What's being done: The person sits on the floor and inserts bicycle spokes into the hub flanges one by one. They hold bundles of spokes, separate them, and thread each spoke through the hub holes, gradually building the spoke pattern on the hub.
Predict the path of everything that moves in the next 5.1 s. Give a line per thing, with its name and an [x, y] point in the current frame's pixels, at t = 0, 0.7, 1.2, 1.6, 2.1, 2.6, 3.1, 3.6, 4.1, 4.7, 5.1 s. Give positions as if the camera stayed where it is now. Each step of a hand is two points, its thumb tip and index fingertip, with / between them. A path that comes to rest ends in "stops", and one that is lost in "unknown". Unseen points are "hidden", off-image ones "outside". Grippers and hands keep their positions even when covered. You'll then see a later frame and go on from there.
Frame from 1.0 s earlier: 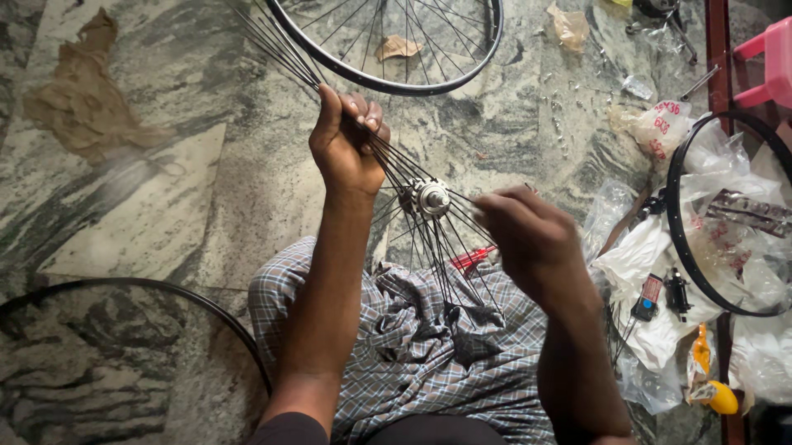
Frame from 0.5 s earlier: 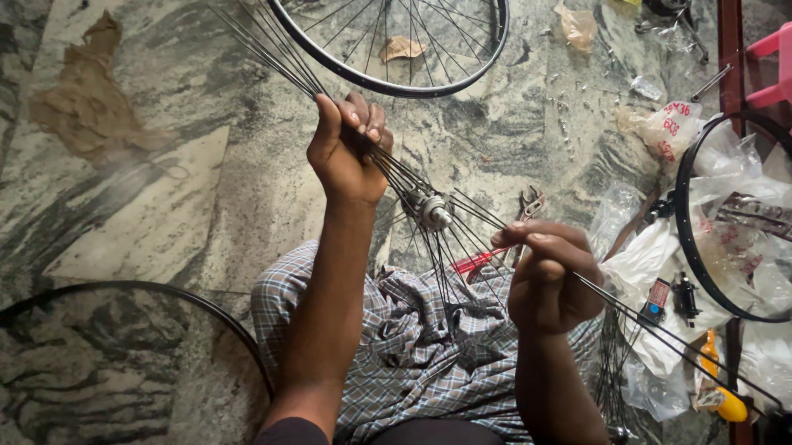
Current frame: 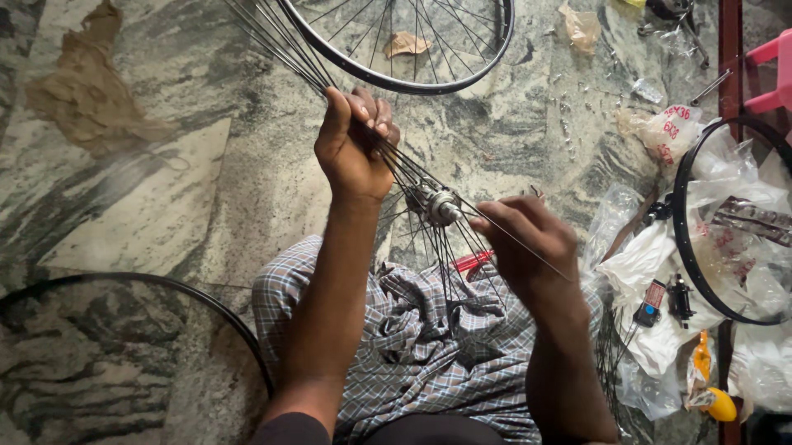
silver hub with bundle of black spokes: [434, 203] [429, 188] [425, 187] [428, 180] [431, 184] [432, 181] [436, 183] [439, 191] [437, 199] [480, 286] [503, 335]
single black spoke: [510, 236] [491, 206] hidden hidden hidden hidden hidden hidden hidden hidden hidden
single black spoke: hidden hidden hidden [540, 220] [512, 202] [527, 215] [531, 216] [609, 216] hidden hidden hidden
left hand: [325, 95]/[358, 121] [318, 92]/[350, 114] [305, 92]/[340, 116] [316, 93]/[346, 115] [324, 94]/[351, 116] [323, 92]/[353, 118] [330, 90]/[356, 111] [324, 93]/[355, 114] [323, 93]/[356, 118] [476, 177]/[475, 219] [583, 307]/[546, 324]
right hand: [478, 223]/[485, 209] [529, 212]/[528, 205] [487, 237]/[496, 231] [497, 231]/[507, 230] [496, 204]/[513, 193] [520, 202]/[522, 193] [569, 210]/[568, 200] [547, 215]/[553, 198] [509, 215]/[516, 194] [501, 208]/[481, 203] [494, 229]/[488, 228]

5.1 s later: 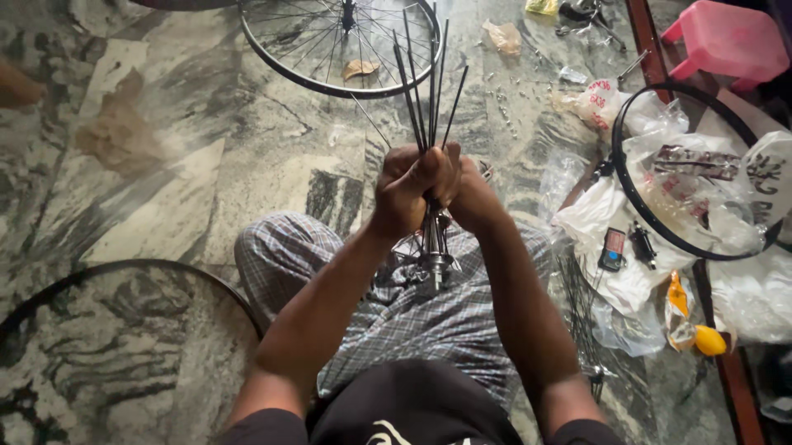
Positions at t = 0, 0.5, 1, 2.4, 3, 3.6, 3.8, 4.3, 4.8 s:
silver hub with bundle of black spokes: [434, 237] [446, 251] [459, 191] [461, 155] [423, 148] [429, 147] [435, 147] [398, 141] [379, 144]
left hand: [428, 152]/[435, 193] [467, 139]/[463, 174] [532, 119]/[518, 57] [485, 99]/[477, 97] [381, 130]/[383, 141] [429, 122]/[426, 115] [434, 141]/[434, 120] [390, 100]/[395, 99] [381, 80]/[395, 75]
right hand: [428, 174]/[428, 179] [482, 165]/[452, 150] [475, 107]/[468, 84] [466, 121]/[458, 109] [511, 102]/[482, 81] [462, 106]/[444, 92] [459, 97]/[447, 86] [410, 121]/[427, 74] [415, 146]/[411, 139]

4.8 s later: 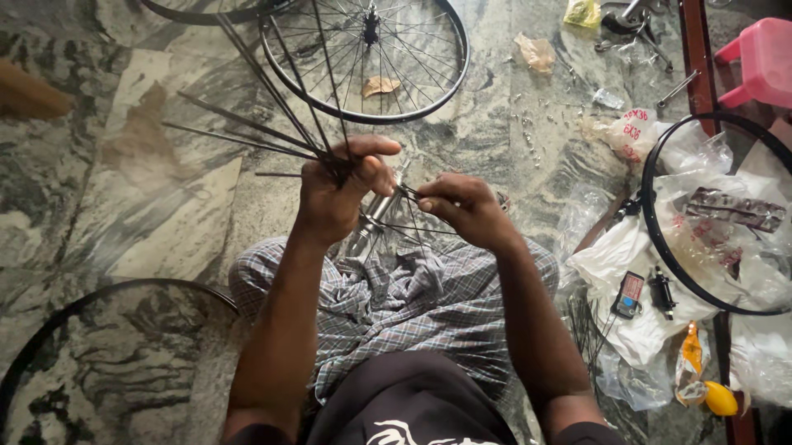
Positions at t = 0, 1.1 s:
silver hub with bundle of black spokes: [377, 213] [411, 217]
left hand: [372, 162]/[392, 149] [399, 170]/[421, 133]
right hand: [422, 206]/[419, 197] [417, 234]/[427, 222]

